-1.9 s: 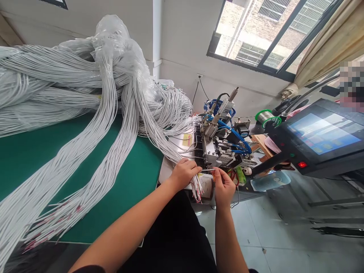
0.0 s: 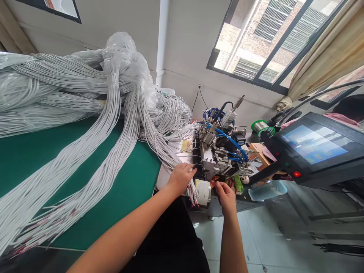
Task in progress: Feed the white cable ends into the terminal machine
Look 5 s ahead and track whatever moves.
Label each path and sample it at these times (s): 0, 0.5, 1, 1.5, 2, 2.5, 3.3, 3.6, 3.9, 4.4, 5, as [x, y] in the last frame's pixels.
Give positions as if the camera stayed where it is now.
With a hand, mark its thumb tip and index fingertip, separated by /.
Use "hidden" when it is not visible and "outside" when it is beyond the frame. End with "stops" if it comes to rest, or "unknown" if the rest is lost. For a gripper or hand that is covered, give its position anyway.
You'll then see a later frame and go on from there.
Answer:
white cable: hidden hidden [204, 177] [203, 177] [205, 176] [204, 174] [202, 175] [197, 168] hidden hidden hidden
left hand: [191, 173]/[196, 170] [196, 175]/[199, 169] [197, 176]/[198, 172] [194, 176]/[192, 178] [190, 176]/[200, 176] [190, 177]/[200, 174] [191, 177]/[196, 174] [188, 177]/[195, 171] [194, 174]/[197, 168] [196, 176]/[197, 173] [194, 176]/[197, 175]
right hand: [217, 182]/[214, 185] [202, 190]/[198, 184] [212, 180]/[211, 179] [213, 178]/[210, 175] [210, 177]/[208, 176] [208, 174]/[208, 177] [209, 175]/[207, 181] [211, 180]/[210, 185] [208, 188]/[207, 187] [209, 182]/[207, 181] [212, 178]/[209, 175]

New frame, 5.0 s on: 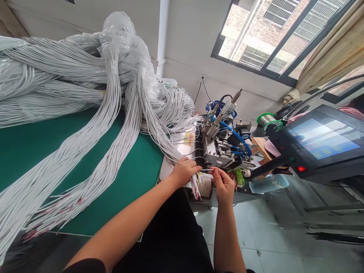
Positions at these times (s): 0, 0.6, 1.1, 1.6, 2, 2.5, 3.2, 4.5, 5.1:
white cable: [206, 170] [206, 168] [205, 167] [201, 160] hidden hidden hidden hidden hidden
white cable: hidden hidden hidden hidden hidden [207, 168] [206, 171] [204, 167] [200, 158]
right hand: [216, 172]/[212, 169] [211, 169]/[210, 172] [210, 168]/[212, 173] [216, 173]/[215, 179] [205, 182]/[203, 176] [217, 171]/[215, 169] [216, 171]/[211, 169] [210, 168]/[211, 173] [213, 177]/[212, 180]

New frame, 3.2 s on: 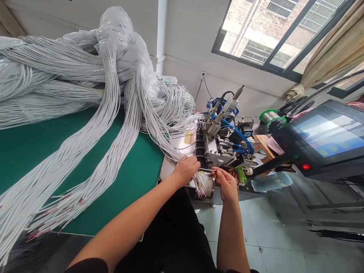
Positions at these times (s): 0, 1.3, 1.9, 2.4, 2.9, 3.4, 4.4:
white cable: [207, 170] [205, 166] [201, 156] hidden hidden hidden hidden
left hand: [193, 169]/[196, 169] [195, 169]/[200, 166] [192, 169]/[202, 161] [195, 167]/[203, 159] [199, 166]/[199, 167] stops
right hand: [218, 170]/[212, 168] [211, 167]/[213, 172] [214, 176]/[213, 179] [202, 178]/[198, 175] [220, 169]/[218, 166] [219, 169]/[213, 167] [212, 167]/[213, 171]

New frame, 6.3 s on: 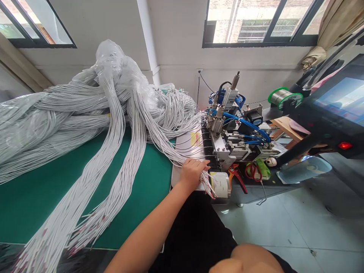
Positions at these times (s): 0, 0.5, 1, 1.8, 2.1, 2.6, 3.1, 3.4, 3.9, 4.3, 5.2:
left hand: [207, 167]/[209, 162] [207, 167]/[209, 163] [206, 167]/[210, 159] [207, 168]/[207, 170] [208, 168]/[206, 170] [205, 170]/[206, 172] [203, 171]/[212, 167] [204, 170]/[213, 165] [205, 169]/[212, 166] [202, 172]/[211, 165] [205, 165]/[207, 151]

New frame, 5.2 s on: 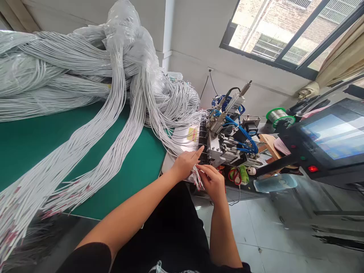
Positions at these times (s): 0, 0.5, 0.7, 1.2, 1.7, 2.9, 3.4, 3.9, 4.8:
white cable: hidden hidden hidden hidden hidden hidden hidden [203, 167] [211, 167]
left hand: [198, 160]/[204, 147] [200, 161]/[203, 156] [200, 162]/[200, 161] [197, 163]/[201, 162] [194, 164]/[204, 162] [195, 166]/[202, 162] [198, 163]/[205, 158] [201, 164]/[202, 162] [202, 165]/[205, 165]
right hand: [202, 171]/[196, 166] [213, 166]/[213, 165] [216, 164]/[216, 163] [215, 166]/[212, 165] [214, 165]/[213, 166] [217, 167]/[216, 172] [205, 177]/[204, 176] [205, 169]/[204, 171] [217, 166]/[217, 168]

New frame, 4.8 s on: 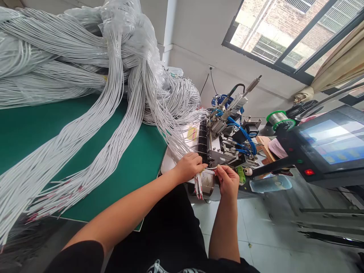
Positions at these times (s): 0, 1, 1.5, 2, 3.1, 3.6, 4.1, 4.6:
left hand: [203, 166]/[205, 166] [201, 163]/[205, 164] [201, 162]/[202, 162] [197, 163]/[200, 162] [197, 163]/[203, 155] [199, 158]/[200, 157] [201, 164]/[201, 164] [199, 163]/[203, 164]
right hand: [218, 167]/[217, 169] [214, 166]/[213, 168] [213, 164]/[214, 170] [213, 164]/[214, 169] [201, 167]/[198, 166] [214, 165]/[213, 165] [215, 167]/[215, 168] [214, 165]/[214, 170]

